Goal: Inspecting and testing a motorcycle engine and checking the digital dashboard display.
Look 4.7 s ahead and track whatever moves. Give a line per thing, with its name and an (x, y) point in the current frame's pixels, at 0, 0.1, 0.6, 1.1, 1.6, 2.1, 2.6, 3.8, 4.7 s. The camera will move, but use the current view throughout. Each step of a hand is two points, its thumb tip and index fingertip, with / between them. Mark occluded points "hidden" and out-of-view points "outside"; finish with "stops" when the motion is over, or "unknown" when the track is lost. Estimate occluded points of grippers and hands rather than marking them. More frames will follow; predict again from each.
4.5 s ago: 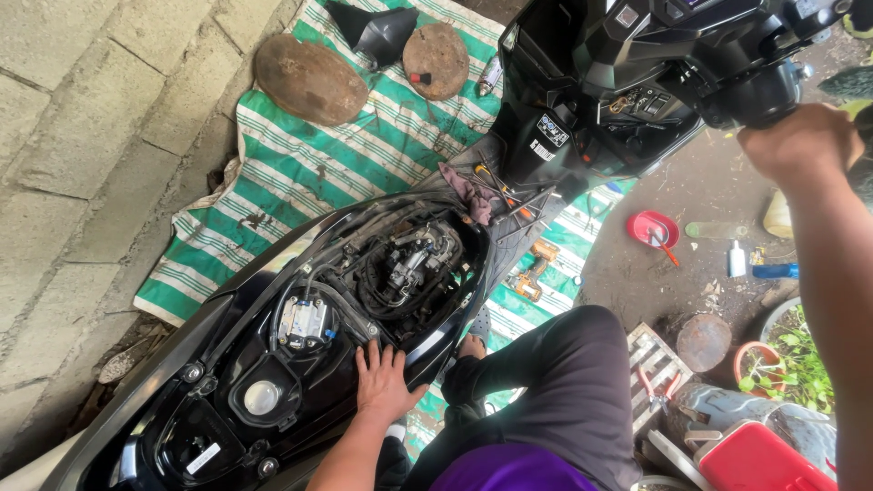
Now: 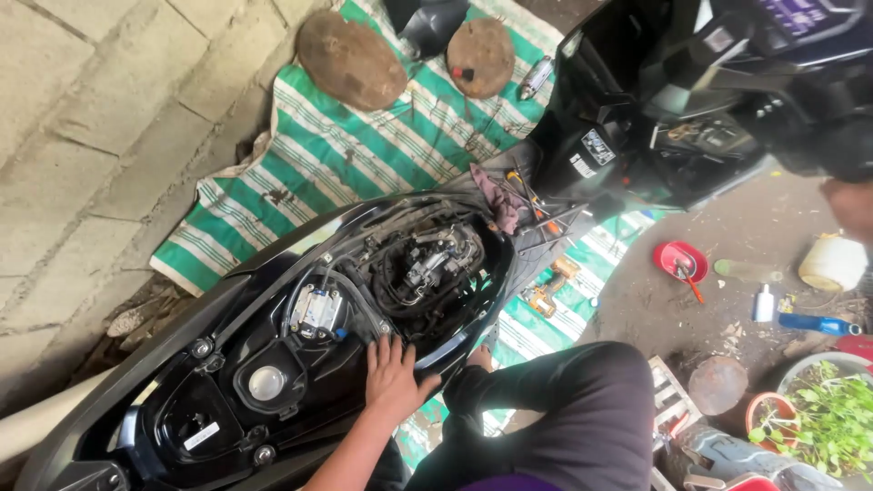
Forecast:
black throttle grip: (857, 199) (865, 201) outside outside outside outside stops
left hand: (439, 374)/(410, 344) (434, 401)/(414, 349) stops
right hand: (806, 175)/(837, 183) (810, 182)/(840, 193) (823, 185)/(850, 210) (822, 185)/(860, 220) (825, 185)/(859, 214) (828, 184)/(864, 215) (831, 191)/(854, 212) (824, 183)/(856, 217) (825, 185)/(861, 221)

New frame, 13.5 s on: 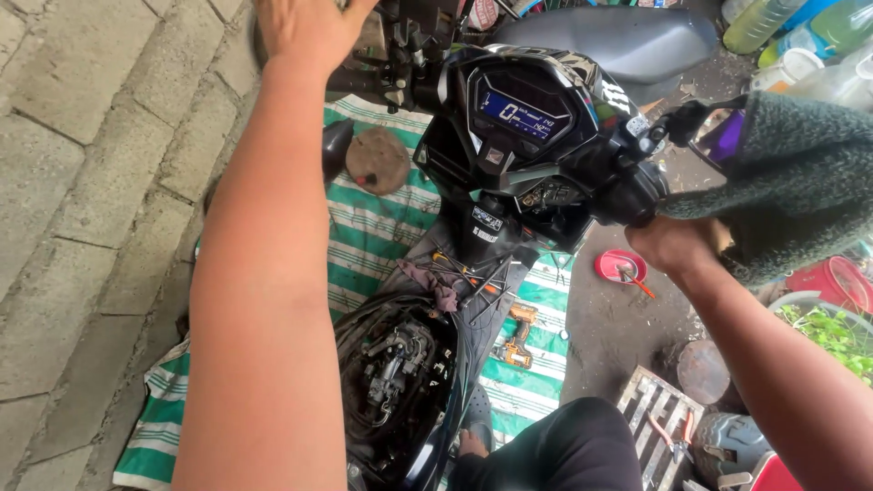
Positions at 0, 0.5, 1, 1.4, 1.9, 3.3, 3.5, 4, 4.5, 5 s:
black throttle grip: (677, 240) (673, 240) (672, 233) (664, 226) (677, 227) (678, 226) (682, 218) (686, 215) (682, 219) (677, 220)
right hand: (680, 228)/(684, 231) (656, 218)/(653, 228) (675, 252)/(661, 254) (633, 214)/(656, 220) (619, 204)/(640, 207) (628, 212)/(663, 198) (639, 209)/(667, 206) (643, 206)/(676, 213) (640, 209)/(662, 217) (630, 209)/(660, 208)

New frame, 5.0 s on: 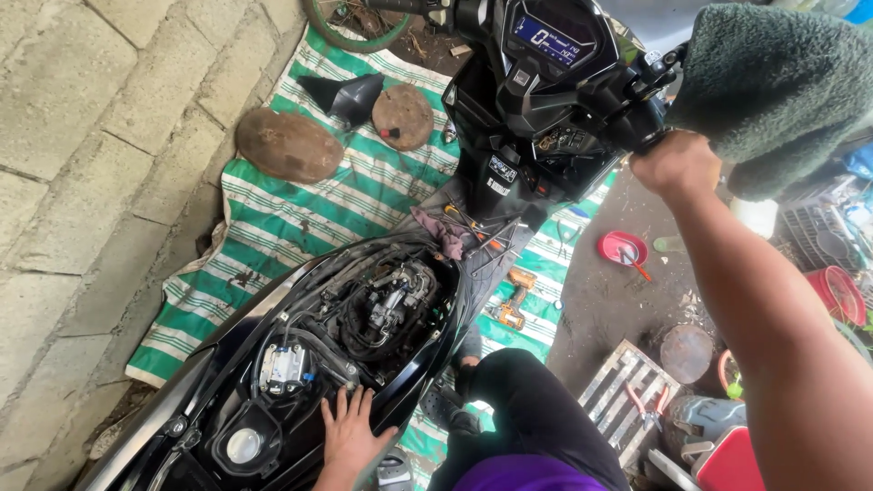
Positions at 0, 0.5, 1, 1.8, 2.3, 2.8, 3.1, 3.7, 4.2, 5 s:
black throttle grip: (675, 161) (674, 161) (664, 188) (669, 185) (667, 184) (675, 172) stops
left hand: (397, 426)/(369, 389) (397, 422)/(367, 386) (533, 224)/(529, 240) (557, 146)/(556, 172) (528, 151)/(532, 167) (507, 57)/(492, 56) (521, 53)/(511, 57) (514, 66)/(506, 64) (509, 71)/(505, 65) (549, 93)/(479, 61)
right hand: (636, 154)/(663, 159) (627, 157)/(674, 135) (649, 170)/(653, 166) (616, 172)/(643, 194) (616, 175)/(649, 176) (544, 144)/(551, 157) (548, 59)/(570, 96) (544, 63)/(561, 90) (536, 74)/(555, 94) (531, 78)/(549, 102)

